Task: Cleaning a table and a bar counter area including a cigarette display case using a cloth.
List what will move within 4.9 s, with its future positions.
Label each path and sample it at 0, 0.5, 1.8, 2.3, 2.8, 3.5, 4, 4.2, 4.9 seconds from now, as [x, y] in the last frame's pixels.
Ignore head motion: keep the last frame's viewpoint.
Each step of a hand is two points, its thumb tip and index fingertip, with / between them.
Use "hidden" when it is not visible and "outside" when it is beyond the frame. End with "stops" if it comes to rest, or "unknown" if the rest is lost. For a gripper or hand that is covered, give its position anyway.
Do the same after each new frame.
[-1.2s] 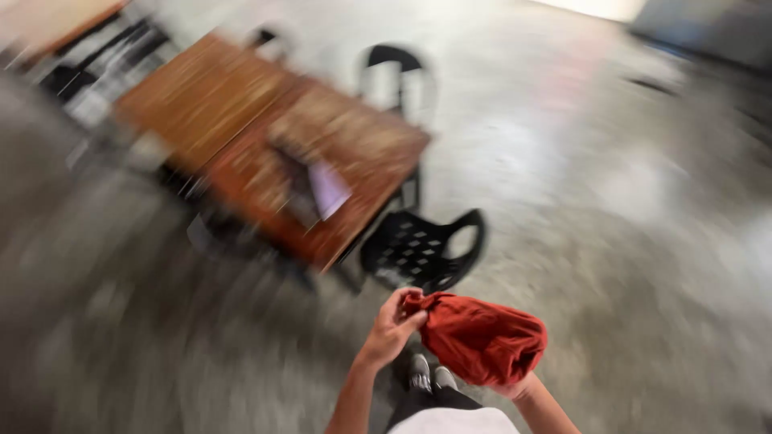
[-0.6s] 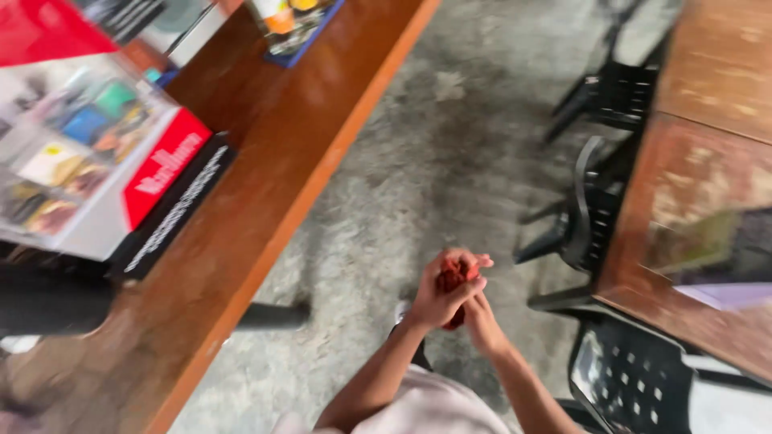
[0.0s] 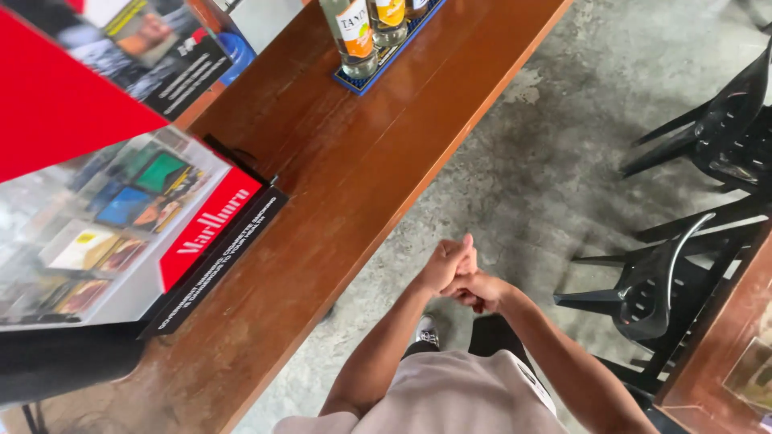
red cloth: hidden hidden [362, 197] [334, 194] [292, 133] [195, 244] [64, 84] [19, 99] outside
left hand: [468, 237]/[455, 266] [470, 140]/[470, 164] [357, 196]/[337, 184] [293, 245]/[274, 227] [223, 255]/[204, 248] [302, 367]/[304, 374] [54, 299]/[42, 280] outside outside
right hand: [444, 288]/[462, 289] [461, 194]/[458, 194] [372, 178]/[373, 195] [354, 117]/[347, 125] [338, 101]/[330, 75] [190, 269]/[181, 244] [40, 105]/[48, 53] [23, 39]/[38, 0] outside

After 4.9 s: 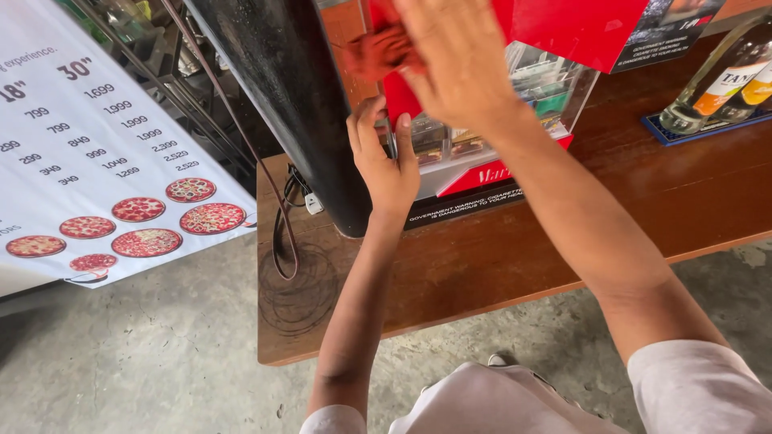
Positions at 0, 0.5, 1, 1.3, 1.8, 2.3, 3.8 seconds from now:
red cloth: [386, 51] [489, 25] [533, 17] [620, 30] [440, 35] [471, 171] [606, 172]
left hand: [405, 119]/[381, 96] [412, 116]/[392, 95] [408, 117]/[389, 99] [404, 118]/[387, 98] [400, 127]/[384, 103] [425, 179]/[389, 147] [663, 220]/[635, 189]
right hand: [411, 61]/outside [491, 45]/outside [535, 43]/outside [581, 67]/[619, 16] [457, 81]/[458, 22] [487, 198]/[474, 172] [629, 171]/[614, 166]

